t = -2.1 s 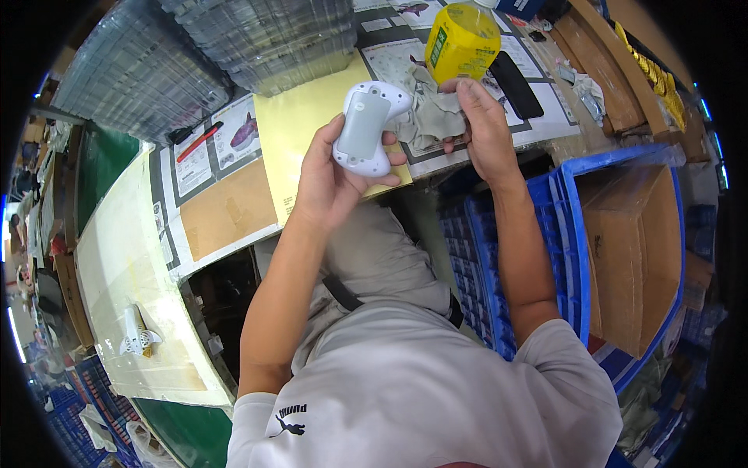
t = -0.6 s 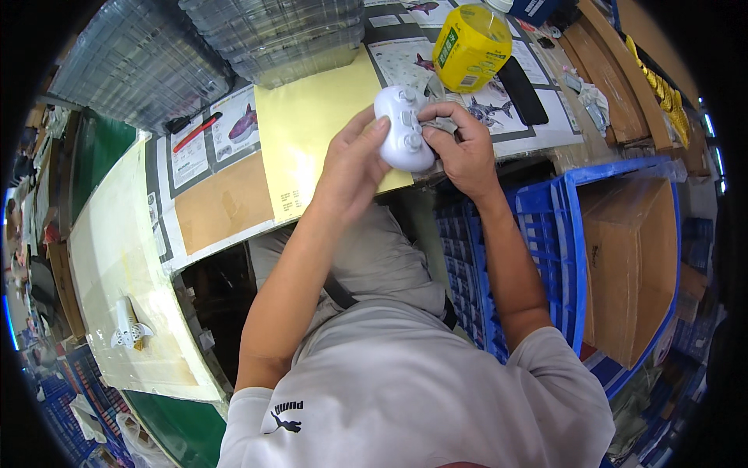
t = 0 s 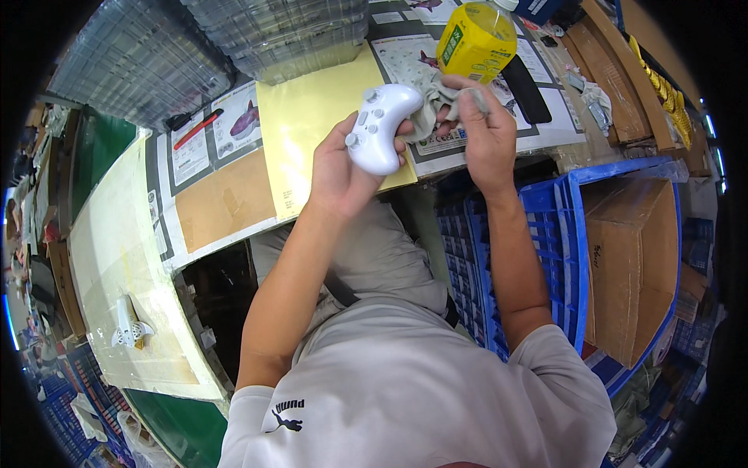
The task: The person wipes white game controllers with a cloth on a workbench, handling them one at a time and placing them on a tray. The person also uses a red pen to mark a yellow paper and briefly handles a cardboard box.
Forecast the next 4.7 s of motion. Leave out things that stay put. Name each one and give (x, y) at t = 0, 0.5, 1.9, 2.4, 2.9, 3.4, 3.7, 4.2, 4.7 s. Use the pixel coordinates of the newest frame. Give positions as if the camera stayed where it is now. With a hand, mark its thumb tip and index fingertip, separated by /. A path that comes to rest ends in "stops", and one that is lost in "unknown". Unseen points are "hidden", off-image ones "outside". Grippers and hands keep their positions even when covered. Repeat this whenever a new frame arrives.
white game controller: (380, 126) (370, 117) (384, 135) (381, 138) (384, 141) (331, 114) (332, 113) (324, 126) (334, 121)
grey wiping cloth: (444, 102) (441, 103) (443, 117) (439, 108) (444, 109) (499, 151) (465, 109) (483, 138) (456, 87)
white wiping cloth: (408, 99) (408, 99) (408, 99) (408, 99) (408, 99) (408, 99) (408, 99) (359, 91) (353, 102)
left hand: (353, 113)/(394, 103) (332, 104)/(377, 99) (404, 163)/(384, 117) (402, 165)/(383, 118) (398, 165)/(383, 122) (333, 128)/(330, 100) (333, 130)/(330, 103) (323, 140)/(322, 109) (340, 133)/(335, 105)
right hand: (453, 94)/(441, 80) (447, 93)/(455, 73) (448, 114)/(441, 106) (440, 109)/(418, 127) (434, 116)/(424, 132) (533, 177)/(540, 161) (472, 122)/(477, 111) (389, 103)/(383, 89) (475, 86)/(473, 84)

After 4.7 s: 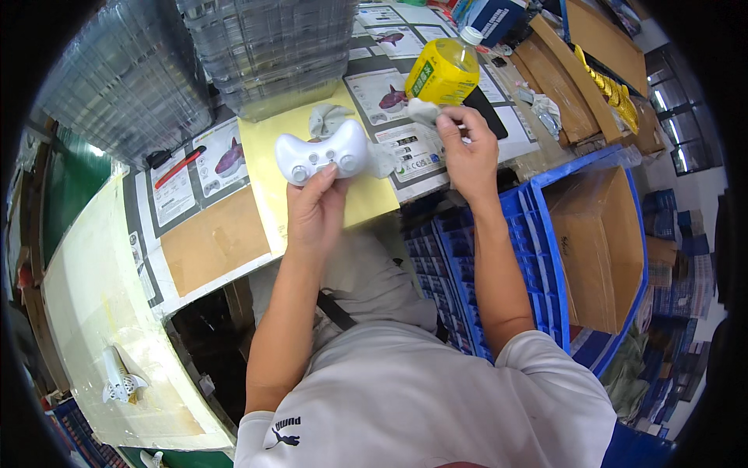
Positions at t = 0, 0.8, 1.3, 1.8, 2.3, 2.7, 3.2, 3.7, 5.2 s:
white game controller: (321, 156) (309, 221) (300, 226) (285, 218) (265, 231) (238, 232) (249, 257) (287, 269) (300, 274)
grey wiping cloth: (428, 117) (374, 219) (360, 219) (343, 228) (332, 263) (315, 243) (298, 245) (302, 237) (283, 237)
left hand: (330, 167)/(320, 140) (334, 243)/(307, 193) (326, 245)/(298, 201) (288, 234)/(282, 188) (254, 248)/(258, 201) (210, 247)/(232, 204) (215, 267)/(233, 223) (271, 277)/(239, 238) (158, 466)/(164, 467)
right hand: (446, 115)/(443, 113) (357, 166)/(347, 187) (344, 185)/(334, 199) (330, 194)/(332, 213) (302, 194)/(303, 222) (294, 209)/(295, 207) (263, 227)/(272, 230) (270, 208)/(260, 232) (272, 226)/(271, 246)

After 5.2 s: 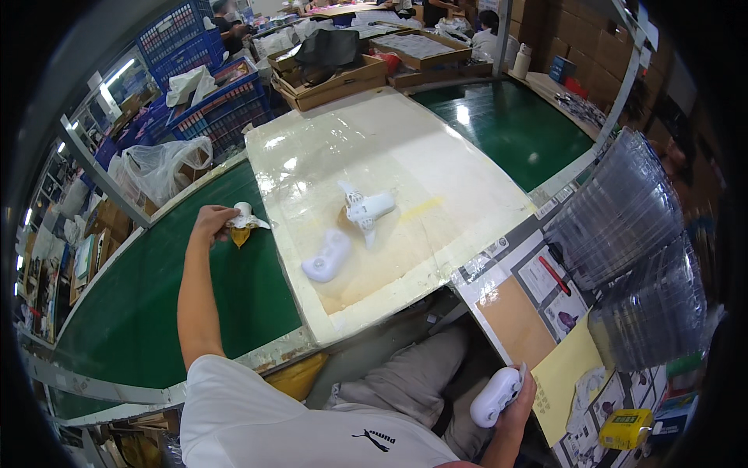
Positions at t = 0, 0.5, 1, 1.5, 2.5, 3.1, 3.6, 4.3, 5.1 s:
white game controller: (496, 397) (497, 399) (492, 395) (482, 413) (480, 393) (484, 368) (475, 364) (467, 413) (484, 405)
grey wiping cloth: (521, 377) (522, 385) (524, 386) (532, 411) (512, 413) (492, 383) (485, 373) hidden hidden
white and yellow shark toy: (244, 221) (304, 203) (322, 198) stops
left hand: (236, 211)/(233, 216) (300, 187)/(294, 182) (370, 309)/(367, 285) (413, 387)/(412, 366) (470, 386)/(486, 374) (479, 383)/(495, 353) (471, 369)/(481, 365) (465, 418)/(473, 408) (469, 423)/(483, 404)
right hand: (531, 368)/(514, 370) (532, 370)/(515, 372) (527, 365)/(508, 368) (519, 385)/(501, 388) (523, 390)/(508, 382) (520, 375)/(500, 369) (492, 367)/(493, 366) (485, 403)/(485, 396) (513, 392)/(500, 388)

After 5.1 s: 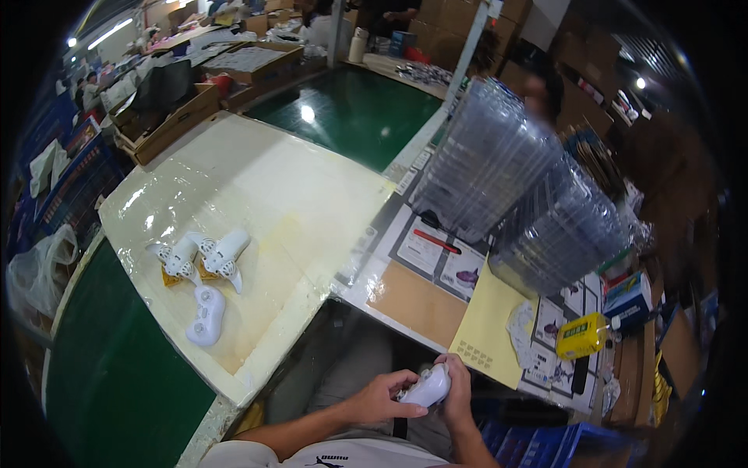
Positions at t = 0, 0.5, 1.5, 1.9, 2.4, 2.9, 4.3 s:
white game controller: (427, 388) (406, 374) (439, 333) (460, 320) (450, 336) (446, 329) (470, 299)
grey wiping cloth: hidden (449, 361) (537, 374) (551, 373) stops
white wiping cloth: (521, 331) (521, 331) (521, 331) (525, 318) (456, 332) (460, 317) (474, 331)
left hand: (422, 411)/(425, 387) (405, 386)/(409, 363) (420, 315)/(448, 322) (448, 309)/(463, 307) (450, 318)/(458, 319) (462, 326)/(459, 317) (449, 360)/(455, 350)
right hand: (447, 365)/(433, 366) (446, 380)/(434, 380) (542, 355)/(541, 354) (523, 307)/(526, 302) (474, 280)/(471, 289) (456, 305)/(455, 301) (506, 277)/(493, 280)

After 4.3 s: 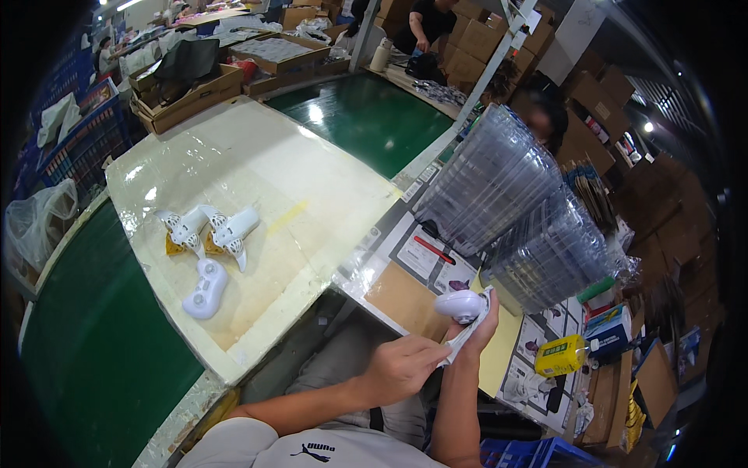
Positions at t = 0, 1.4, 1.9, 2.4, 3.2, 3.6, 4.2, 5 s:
white game controller: (460, 307) (417, 348) (413, 325) (407, 334) (422, 347) (420, 343) (415, 307) (421, 291)
white wiping cloth: (464, 333) (427, 358) (444, 323) (447, 319) (447, 333) (448, 311) (425, 328) (437, 324)
left hand: (438, 357)/(446, 348) (435, 365)/(430, 338) (416, 335)/(416, 313) (420, 331)/(425, 316) (427, 332)/(430, 334) (421, 313)/(427, 318) (397, 288)/(427, 288) (411, 279)/(435, 293)
right hand: (496, 290)/(484, 291) (426, 334)/(420, 331) (468, 321)/(440, 317) (473, 310)/(465, 309) (458, 301)/(444, 313) (445, 317)/(432, 317) (433, 318)/(421, 307) (441, 317)/(428, 309)

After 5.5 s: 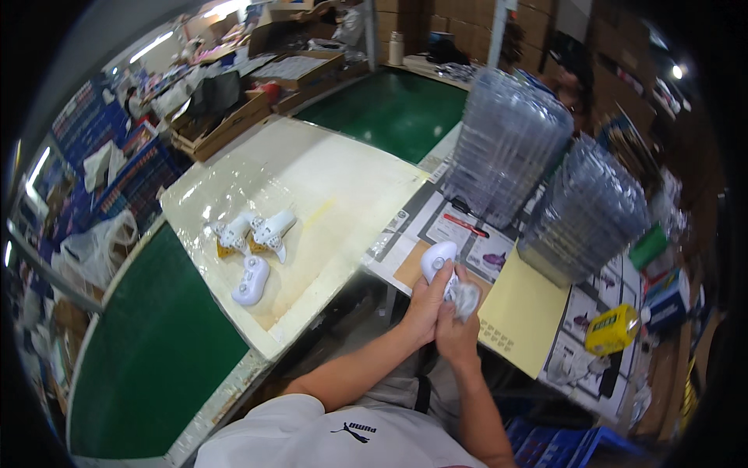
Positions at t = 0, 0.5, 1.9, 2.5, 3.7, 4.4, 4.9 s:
white game controller: (441, 266) (433, 260) (450, 281) (449, 282) (454, 308) (443, 288) (442, 299)
white wiping cloth: (463, 297) (465, 276) (480, 299) (501, 303) (483, 315) (515, 301) (469, 309)
left hand: (447, 266)/(458, 272) (443, 266)/(452, 261) (430, 259)/(459, 265) (431, 265)/(456, 268) (453, 320)/(466, 277) (421, 266)/(447, 257) (433, 263)/(453, 267)
right hand: (451, 295)/(462, 271) (460, 263)/(451, 259) (477, 292)/(480, 280) (501, 299)/(507, 289) (475, 286)/(463, 288) (553, 276)/(508, 275) (495, 266)/(468, 278)

